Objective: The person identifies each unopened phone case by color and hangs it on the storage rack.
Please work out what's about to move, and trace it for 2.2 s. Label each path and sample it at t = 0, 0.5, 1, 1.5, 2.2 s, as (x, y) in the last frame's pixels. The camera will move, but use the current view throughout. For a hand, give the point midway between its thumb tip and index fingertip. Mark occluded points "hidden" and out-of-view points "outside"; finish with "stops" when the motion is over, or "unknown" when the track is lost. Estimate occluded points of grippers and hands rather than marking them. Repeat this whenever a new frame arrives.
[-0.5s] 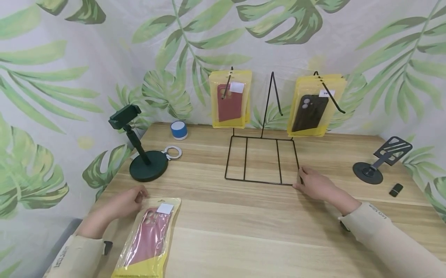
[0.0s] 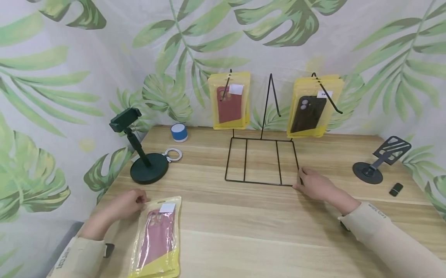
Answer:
red phone case in yellow packaging: (157, 237) (160, 225) (190, 181) (223, 141) (228, 134)
left hand: (139, 204) (144, 184) (161, 152) (190, 107) (199, 102)

